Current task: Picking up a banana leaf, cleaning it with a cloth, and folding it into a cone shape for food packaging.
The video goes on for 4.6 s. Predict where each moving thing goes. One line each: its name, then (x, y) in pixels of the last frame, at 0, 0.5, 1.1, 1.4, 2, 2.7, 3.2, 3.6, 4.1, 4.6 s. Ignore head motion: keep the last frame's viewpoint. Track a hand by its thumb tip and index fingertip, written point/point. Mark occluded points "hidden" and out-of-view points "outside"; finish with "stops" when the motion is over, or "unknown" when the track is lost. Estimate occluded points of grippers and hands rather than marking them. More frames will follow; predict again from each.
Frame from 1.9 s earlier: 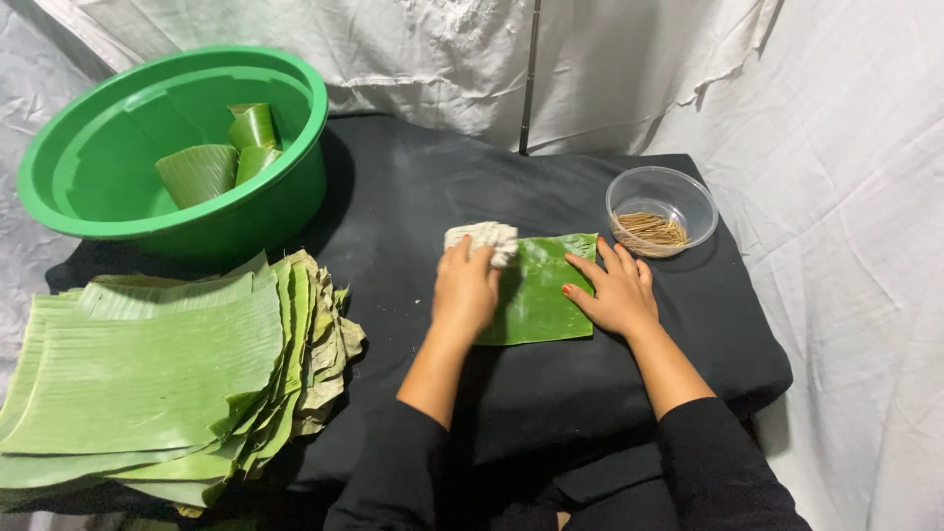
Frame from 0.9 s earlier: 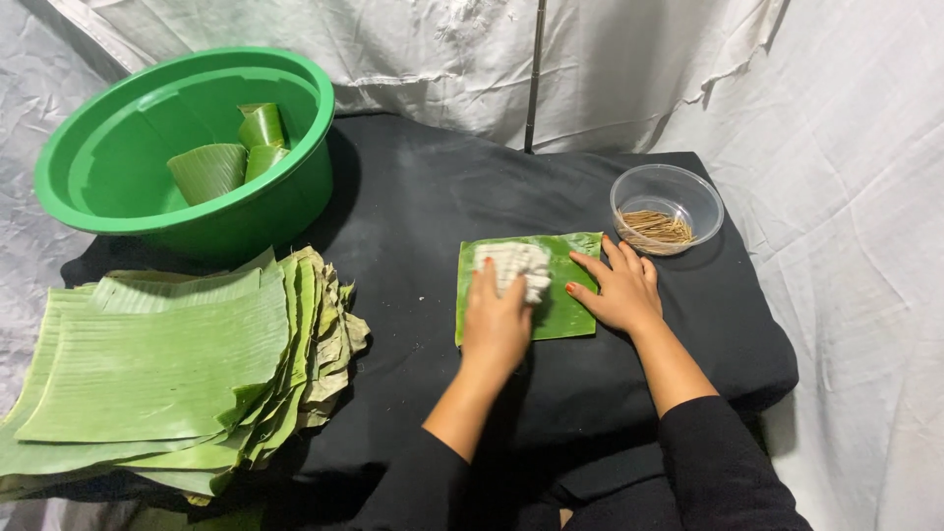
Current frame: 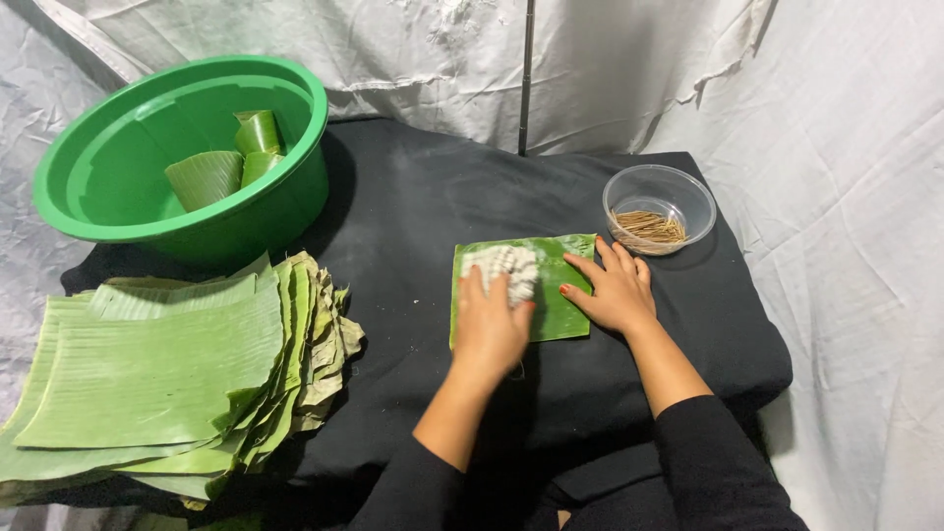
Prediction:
white checked cloth: (499, 276) (514, 308) (502, 299) (530, 299) (510, 272) (567, 252) (530, 256) (574, 235) (532, 279) (495, 297)
left hand: (529, 307)/(505, 277) (466, 325)/(462, 287) stops
right hand: (561, 286)/(566, 257) (563, 286)/(563, 258) (481, 315)/(486, 284) (516, 315)/(509, 289) (516, 288)/(496, 269) (567, 267)/(561, 248) (528, 270)/(523, 249) (565, 253)/(555, 238) (528, 299)/(525, 271) (503, 316)/(491, 289)

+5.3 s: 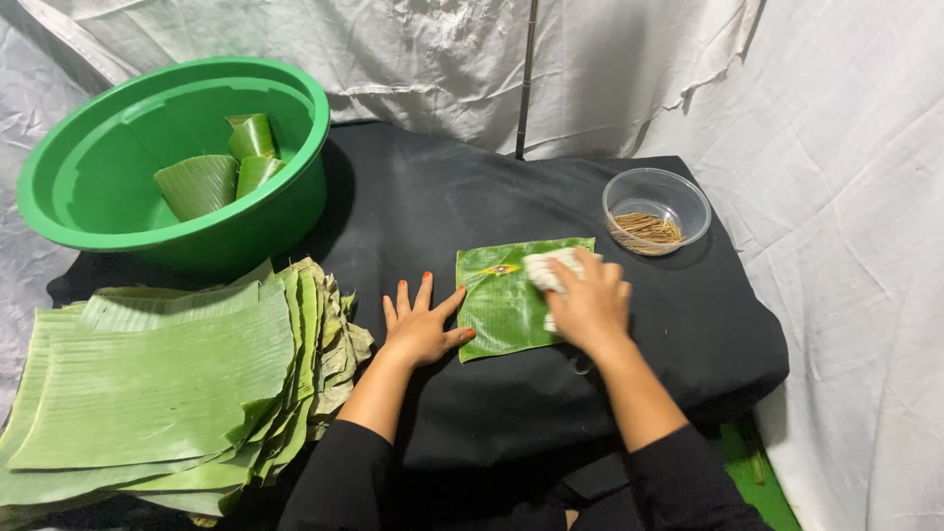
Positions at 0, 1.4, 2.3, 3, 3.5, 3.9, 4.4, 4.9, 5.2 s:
white checked cloth: (555, 276) (566, 247) (638, 281) (673, 287) (691, 305) stops
left hand: (472, 330)/(461, 290) (474, 332)/(462, 290) (472, 331)/(461, 290) (481, 362)/(479, 325) (466, 338)/(470, 332) (467, 317)/(471, 307) (457, 296)/(467, 283) (469, 276)/(456, 253) (478, 309)/(461, 272)
right hand: (551, 295)/(548, 268) (562, 260)/(561, 237) (636, 297)/(634, 270) (657, 298)/(660, 274) (576, 347)/(576, 321) (589, 323)/(580, 315) (621, 296)/(610, 292) (584, 241)/(579, 242) (583, 250)/(580, 248)

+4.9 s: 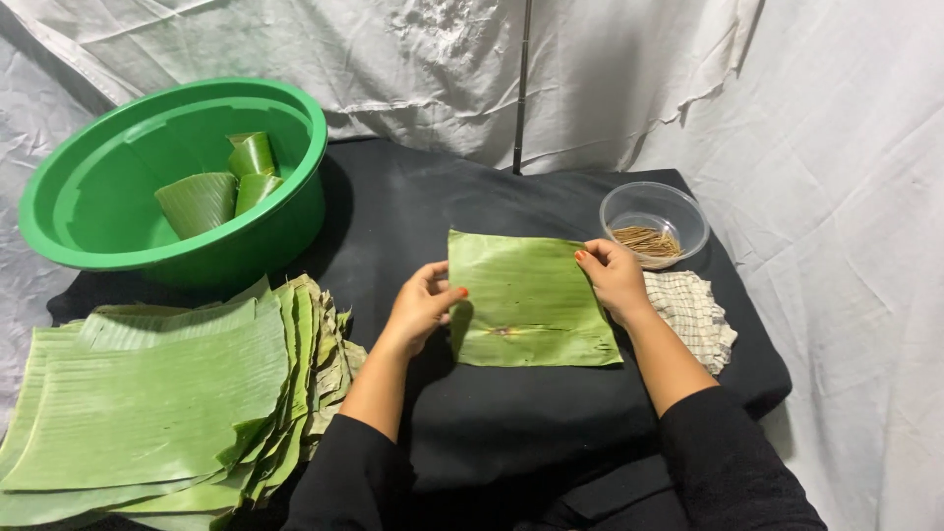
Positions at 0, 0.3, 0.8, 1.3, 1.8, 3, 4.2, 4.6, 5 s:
square banana leaf piece: (528, 301) (534, 306) (529, 309) (524, 306) (513, 297) (512, 300) (535, 332) stops
left hand: (465, 290)/(453, 267) (475, 323)/(458, 286) (466, 322)/(450, 290) (452, 309)/(432, 282) (451, 305)/(433, 282) (470, 307)/(479, 278) (484, 344)/(505, 313) (489, 414)/(524, 346) (498, 391)/(525, 363)
right hand: (579, 255)/(574, 255) (579, 263)/(576, 261) (574, 275)/(572, 253) (576, 274)/(573, 267) (581, 277)/(578, 271) (572, 301)/(560, 290) (546, 300)/(543, 286) (549, 301)/(536, 290) (553, 302)/(537, 293)

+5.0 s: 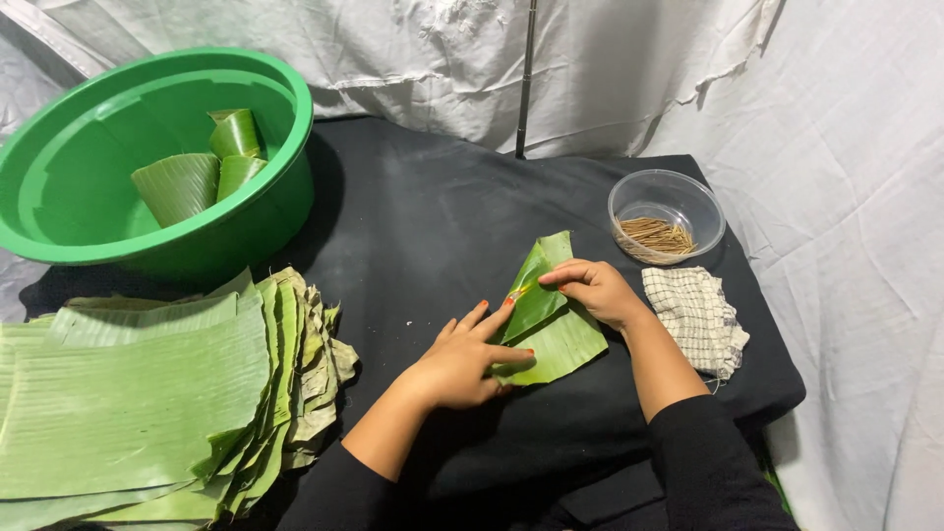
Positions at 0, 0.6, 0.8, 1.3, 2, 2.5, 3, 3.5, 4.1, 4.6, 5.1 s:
square banana leaf piece: (544, 317) (528, 301) (526, 299) (531, 294) (538, 286) (535, 306) (534, 314) (532, 304) (532, 314) (535, 320) (535, 289)
left hand: (499, 385)/(528, 357) (487, 309)/(494, 309) (483, 306)/(487, 313) (483, 303)/(464, 287) (504, 323)/(493, 287) (513, 312)/(522, 313) (529, 343)/(526, 331) (525, 348)/(524, 323) (534, 322)/(534, 329) (517, 324)/(530, 333) (512, 309)/(497, 284)
right hand: (560, 293)/(543, 282) (575, 293)/(540, 281) (553, 298)/(555, 290) (558, 290)/(571, 222) (553, 294)/(563, 243) (546, 302)/(556, 259) (543, 316)/(544, 280) (549, 304)/(548, 253) (549, 306)/(547, 265) (548, 302)/(548, 263) (551, 285)/(562, 249)

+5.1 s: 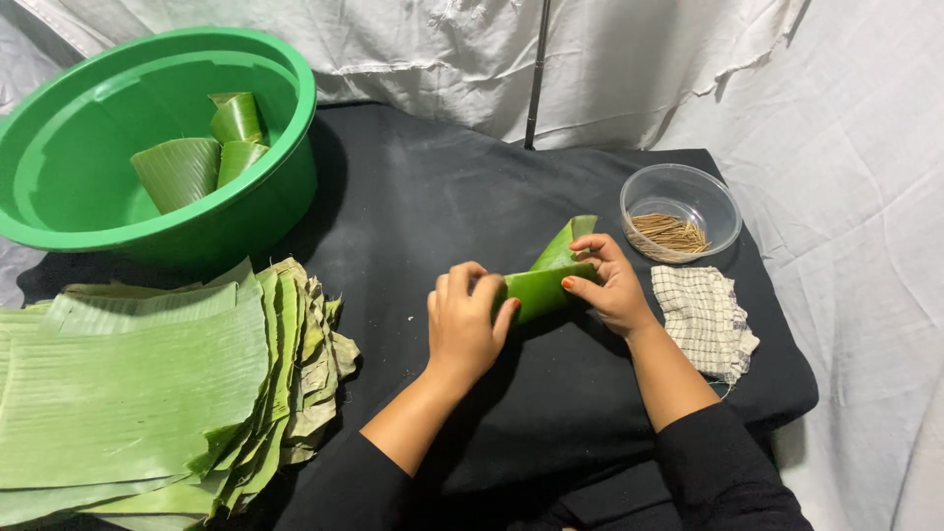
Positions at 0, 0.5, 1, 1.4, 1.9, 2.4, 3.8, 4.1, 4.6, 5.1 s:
square banana leaf piece: (541, 285) (547, 287) (541, 299) (540, 291) (540, 301) (544, 297) (594, 179) (604, 177) (616, 180) (607, 176)
left hand: (517, 305)/(502, 279) (527, 326)/(520, 294) (543, 360)/(527, 307) (523, 337)/(515, 315) (545, 366)/(532, 317) (526, 338)/(514, 275) (605, 218)/(594, 212) (615, 218)/(604, 212) (625, 222)/(614, 214) (617, 222)/(606, 213)
right hand: (558, 281)/(570, 244) (556, 281)/(571, 247) (548, 288)/(557, 254) (551, 286)/(559, 253) (545, 291)/(550, 261) (548, 290)/(552, 261) (704, 218)/(695, 221) (693, 219)/(689, 220) (686, 230)/(684, 227) (693, 218)/(693, 220)

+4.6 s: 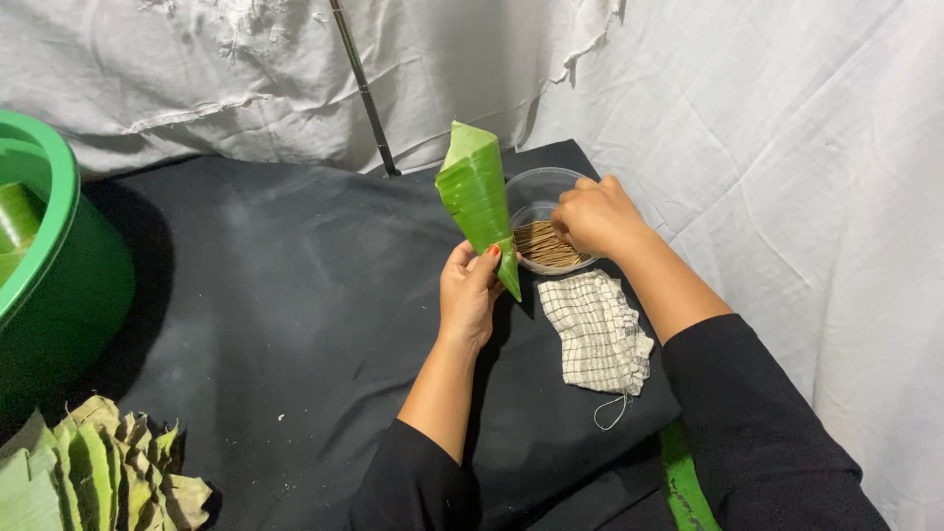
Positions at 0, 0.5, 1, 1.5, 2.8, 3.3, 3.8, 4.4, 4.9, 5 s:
square banana leaf piece: (478, 202) (468, 199) (458, 198) (448, 194) (452, 190) (449, 190) (440, 192) (418, 214) (421, 235) (423, 228)
left hand: (495, 249)/(486, 238) (488, 249)/(479, 238) (476, 246)/(470, 236) (469, 242)/(467, 231) (475, 248)/(465, 232) (473, 247)/(464, 230) (468, 249)/(460, 237) (474, 240)/(463, 230) (453, 238)/(366, 232) (459, 239)/(392, 233)
right hand: (568, 237)/(565, 233) (570, 225)/(570, 227) (513, 232)/(503, 233) (499, 232)/(502, 240) (502, 236)/(498, 246) (504, 239)/(499, 244) (524, 227)/(518, 232) (492, 249)/(496, 250) (500, 248)/(507, 252) (502, 247)/(508, 250)

